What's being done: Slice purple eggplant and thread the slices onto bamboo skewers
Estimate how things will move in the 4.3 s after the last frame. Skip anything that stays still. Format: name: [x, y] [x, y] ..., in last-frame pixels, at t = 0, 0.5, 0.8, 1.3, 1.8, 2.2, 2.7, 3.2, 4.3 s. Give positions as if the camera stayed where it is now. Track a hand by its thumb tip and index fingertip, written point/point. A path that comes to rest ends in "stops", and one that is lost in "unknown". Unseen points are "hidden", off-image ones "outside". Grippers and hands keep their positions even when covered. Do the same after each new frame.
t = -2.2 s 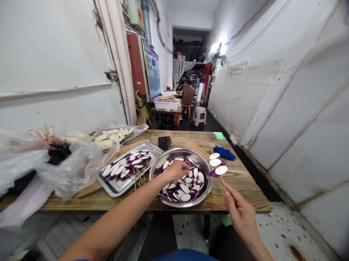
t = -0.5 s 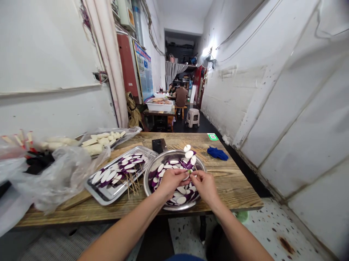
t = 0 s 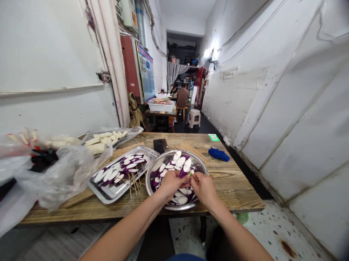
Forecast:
bamboo skewer with eggplant slices: [184, 164] [187, 161] [184, 164] [194, 164] [189, 184] [191, 184] [191, 183] [191, 182] [195, 165]
small oval eggplant slice: [188, 178] [185, 175] [183, 173] [180, 170] [176, 167] [178, 166] [180, 167] [181, 167] [190, 149]
left hand: [194, 178]/[191, 178] [190, 178]/[189, 178] [188, 180]/[188, 181] [184, 172]/[184, 170] [177, 166]/[176, 165] [179, 165]/[177, 164] [181, 167]/[180, 165] [182, 167]/[181, 164] [196, 166]/[194, 165]
right hand: [193, 178]/[192, 184] [193, 176]/[191, 181] [192, 179]/[192, 187] [199, 175]/[198, 180] [202, 202]/[194, 199] [204, 202]/[196, 197] [203, 201]/[196, 196] [201, 200]/[195, 196] [199, 181]/[193, 181]

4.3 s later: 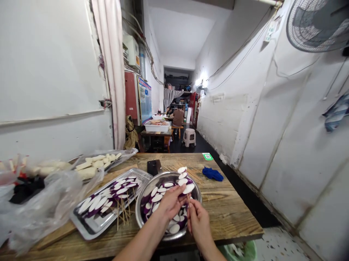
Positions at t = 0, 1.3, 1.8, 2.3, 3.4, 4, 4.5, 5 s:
bamboo skewer with eggplant slices: [187, 186] [185, 195] [182, 196] [183, 195] [196, 179] [199, 185] [192, 189] [183, 202]
small oval eggplant slice: [182, 170] [179, 175] [177, 177] [177, 177] [191, 165] [193, 170] [187, 173] [174, 189]
left hand: [187, 187]/[185, 187] [183, 182]/[184, 182] [179, 175]/[180, 177] [175, 174]/[178, 176] [175, 184]/[176, 180] [178, 194]/[176, 193] [173, 188]/[171, 188] [173, 182]/[173, 179]
right hand: [189, 203]/[185, 204] [186, 211]/[184, 210] [187, 211]/[183, 212] [188, 208]/[185, 209] [203, 206]/[199, 201] [208, 213]/[204, 207] [203, 215]/[199, 211] [200, 227]/[194, 221]

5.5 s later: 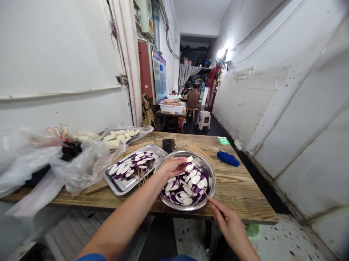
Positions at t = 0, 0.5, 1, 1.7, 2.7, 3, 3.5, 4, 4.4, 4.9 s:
bamboo skewer with eggplant slices: [197, 180] [197, 180] [196, 180] [198, 180] [202, 165] [201, 165] [201, 166] [199, 168] stops
small oval eggplant slice: [189, 167] [190, 168] [190, 168] [192, 167] [197, 151] [197, 149] [195, 149] stops
small angular eggplant slice: [190, 159] [191, 160] [190, 161] [191, 160] [198, 144] [198, 143] [196, 144] [196, 144] [195, 145] [194, 146]
left hand: [187, 160]/[187, 159] [189, 161]/[187, 159] [188, 161]/[186, 160] [190, 161]/[188, 160] [199, 165]/[199, 165] [203, 170]/[200, 169] [200, 162]/[199, 161] [200, 158]/[199, 158] [200, 157]/[200, 158] [195, 152]/[195, 153]
right hand: [213, 207]/[208, 199] [213, 208]/[207, 199] [213, 209]/[207, 200] [214, 208]/[208, 200] [210, 195]/[206, 184] [209, 193]/[205, 180] [209, 191]/[204, 181] [208, 194]/[203, 183] stops

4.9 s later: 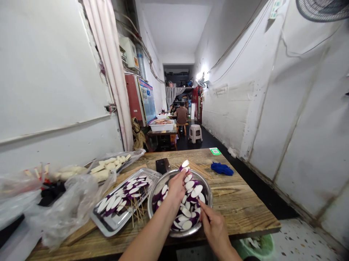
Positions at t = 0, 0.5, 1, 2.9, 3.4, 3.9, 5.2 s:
bare bamboo skewer: hidden hidden hidden hidden hidden [212, 175] [238, 208]
left hand: [187, 169]/[187, 170] [183, 168]/[185, 170] [183, 168]/[183, 170] [163, 198]/[164, 198] [190, 194]/[191, 195] [188, 204]/[189, 202] unknown
right hand: [204, 212]/[197, 200] [203, 212]/[198, 200] [202, 210]/[197, 202] [207, 183]/[210, 183] [205, 180]/[207, 178] [217, 184]/[215, 185] [260, 240]/[257, 244]

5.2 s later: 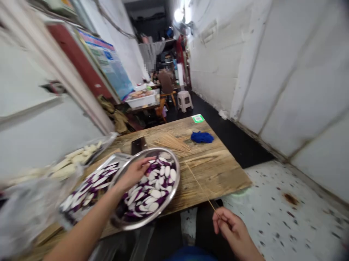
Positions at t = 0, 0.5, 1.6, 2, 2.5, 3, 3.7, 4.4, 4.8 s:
bare bamboo skewer: [200, 186] [291, 194] [159, 161] [161, 179] [147, 186] [136, 189] [141, 188] [144, 189] [141, 189]
long oval eggplant slice: hidden hidden hidden [139, 177] [130, 167] [132, 171] [133, 169] [125, 169] [132, 170]
right hand: [216, 218]/[213, 221] [300, 241]/[295, 241] [164, 189]/[165, 178] [165, 194]/[163, 183] [161, 213]/[153, 197] [153, 216]/[143, 200] [157, 214]/[147, 199] [160, 215]/[151, 200] [158, 215]/[150, 201]

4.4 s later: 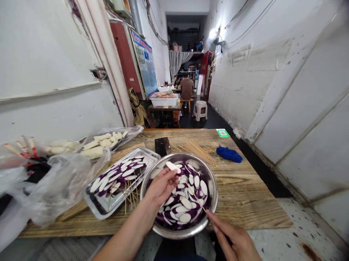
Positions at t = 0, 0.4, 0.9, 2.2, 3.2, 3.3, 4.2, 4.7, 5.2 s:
long oval eggplant slice: [173, 167] [176, 170] [177, 170] [180, 172] stops
right hand: [217, 231]/[205, 211] [216, 232]/[204, 212] [215, 229]/[204, 209] [214, 232]/[203, 213] [213, 232]/[201, 214] [213, 233]/[201, 214] [211, 234]/[200, 216] stops

